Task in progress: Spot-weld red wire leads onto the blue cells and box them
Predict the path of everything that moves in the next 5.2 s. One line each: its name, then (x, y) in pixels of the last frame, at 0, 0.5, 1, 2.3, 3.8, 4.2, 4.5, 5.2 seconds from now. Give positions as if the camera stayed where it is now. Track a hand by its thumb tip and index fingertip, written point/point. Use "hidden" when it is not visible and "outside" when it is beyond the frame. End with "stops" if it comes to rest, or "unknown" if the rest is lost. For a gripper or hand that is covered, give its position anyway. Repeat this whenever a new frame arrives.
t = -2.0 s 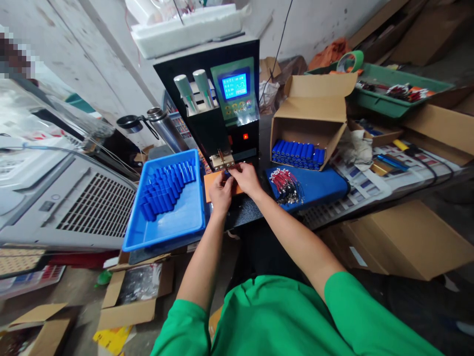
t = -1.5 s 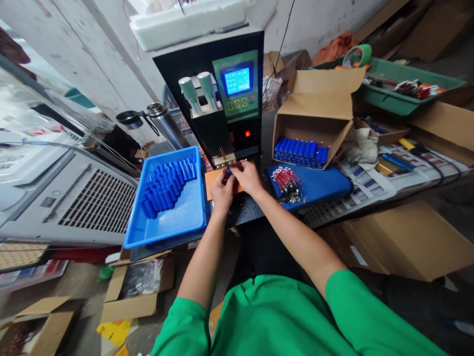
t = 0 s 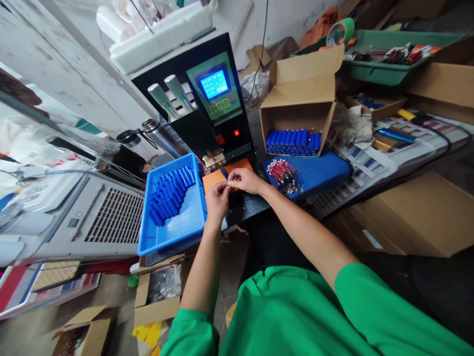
thin red wire lead: (228, 183) (235, 174) (234, 171) (233, 170) (224, 170) (224, 170) (225, 171) (238, 169)
left hand: (229, 186)/(232, 185) (234, 185)/(232, 174) (227, 178)/(224, 173) (227, 176)/(228, 175) (227, 175)/(228, 172) (227, 176)/(227, 171) (227, 175)/(228, 173) (232, 176)/(227, 169)
right hand: (227, 183)/(230, 182) (232, 169)/(237, 172) (230, 164)/(238, 170) (230, 165)/(237, 171) (221, 167)/(226, 172) (219, 166)/(226, 172) (224, 172)/(226, 174) (233, 168)/(238, 177)

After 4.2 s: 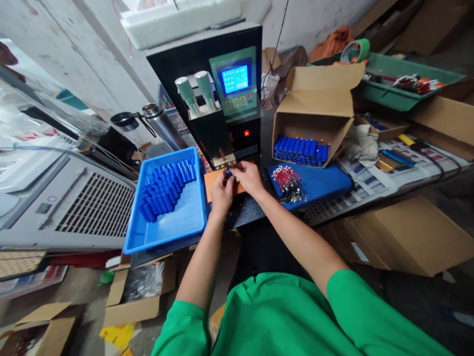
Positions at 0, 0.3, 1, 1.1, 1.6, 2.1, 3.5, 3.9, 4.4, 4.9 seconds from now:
blue cylindrical cell: (227, 174) (227, 175) (238, 173) (254, 166) (318, 147) (320, 143) hidden hidden hidden hidden
thin red wire lead: (232, 170) (233, 172) (246, 171) (262, 167) hidden hidden hidden hidden hidden hidden
thin red wire lead: hidden hidden hidden hidden hidden hidden (279, 162) (285, 160) (309, 141) (317, 145)
right hand: (228, 166)/(234, 173) (231, 172)/(233, 174) (242, 170)/(245, 180) (260, 165)/(258, 168) (315, 152)/(316, 144) (316, 150)/(318, 141) (281, 161)/(277, 162) (287, 158)/(283, 161) (307, 134)/(310, 140) (315, 136)/(316, 144)

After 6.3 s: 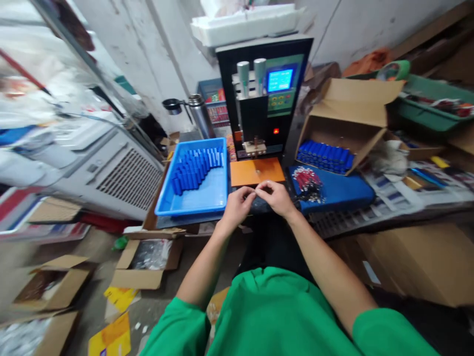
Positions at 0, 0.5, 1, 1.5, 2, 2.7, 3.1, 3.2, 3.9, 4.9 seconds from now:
blue cylindrical cell: hidden (173, 185) (180, 182) (255, 162) (256, 161) (254, 161) (253, 161) (253, 162) (253, 162) (258, 161)
thin red wire lead: (256, 191) (264, 201) (273, 199) (282, 185) (264, 158) (258, 157) (258, 157) (258, 157) (258, 158) (262, 169)
left hand: (255, 193)/(256, 195) (185, 194)/(177, 180) (192, 182)/(184, 177) (263, 164)/(258, 165) (262, 165)/(260, 162) (259, 164)/(259, 159) (260, 163)/(259, 159) (260, 164)/(259, 159) (259, 164)/(259, 160) (263, 178)/(262, 178)
right hand: (255, 190)/(257, 192) (260, 199)/(262, 202) (269, 195)/(270, 199) (280, 183)/(279, 186) (264, 154)/(265, 160) (256, 155)/(256, 159) (257, 155)/(256, 158) (256, 155)/(256, 158) (257, 156)/(258, 160) (264, 154)/(268, 162)

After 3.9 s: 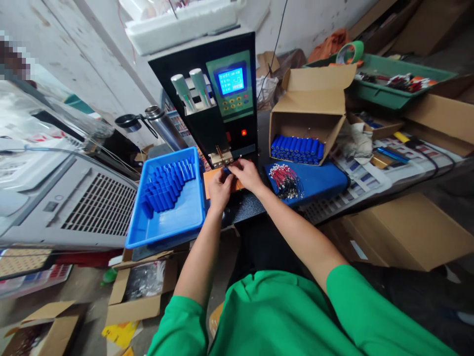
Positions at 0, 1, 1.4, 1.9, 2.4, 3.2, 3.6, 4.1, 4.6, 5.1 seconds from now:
thin red wire lead: (230, 167) (237, 178) (233, 180) (234, 179) (241, 170) (241, 167) (238, 167) (234, 167) (230, 168) (230, 167)
left hand: (233, 173)/(233, 168) (239, 188)/(238, 187) (234, 184)/(235, 186) (234, 183)/(233, 186) (238, 184)/(235, 170) (233, 173)/(229, 169) stops
right hand: (229, 166)/(231, 169) (235, 163)/(241, 170) (233, 176)/(236, 178) (234, 180)/(235, 182) (239, 163)/(246, 171) (238, 162)/(245, 170) unknown

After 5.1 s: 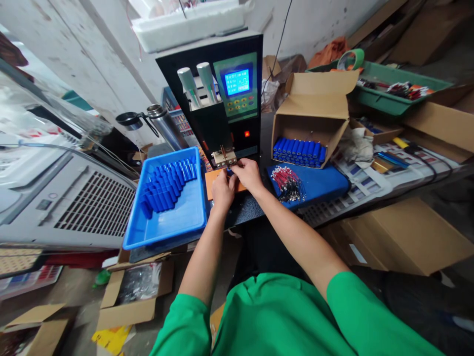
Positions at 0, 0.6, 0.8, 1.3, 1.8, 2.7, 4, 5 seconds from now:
blue cylindrical cell: (229, 172) (229, 173) (229, 172) (229, 172) (229, 172) (237, 174) (320, 151) hidden
thin red wire lead: (233, 168) (232, 169) (232, 168) (232, 168) (233, 168) (246, 171) hidden hidden
right hand: (231, 165)/(232, 169) (231, 165)/(233, 169) (231, 165)/(233, 169) (231, 166)/(233, 169) (230, 164)/(233, 170) (239, 168)/(242, 178) (312, 158)/(320, 147) (292, 168)/(292, 173)

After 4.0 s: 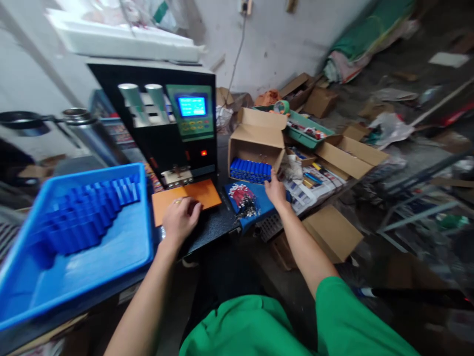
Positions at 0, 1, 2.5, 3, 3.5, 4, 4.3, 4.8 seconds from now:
thin red wire lead: hidden (248, 191) (215, 226) (207, 231) (199, 240) (187, 244) (178, 250) (197, 236)
left hand: (199, 204)/(195, 204) (197, 204)/(194, 204) (219, 235)/(215, 228) (204, 245)/(206, 239) (195, 252)/(196, 248) (189, 254)/(193, 252) (178, 255)/(182, 261) (123, 266)/(125, 266)
right hand: (264, 182)/(269, 172) (248, 190)/(249, 195) (215, 216)/(218, 217) (207, 226)/(210, 227) (199, 233)/(202, 234) (185, 241)/(192, 242) (176, 253)/(182, 249) (191, 238)/(197, 240)

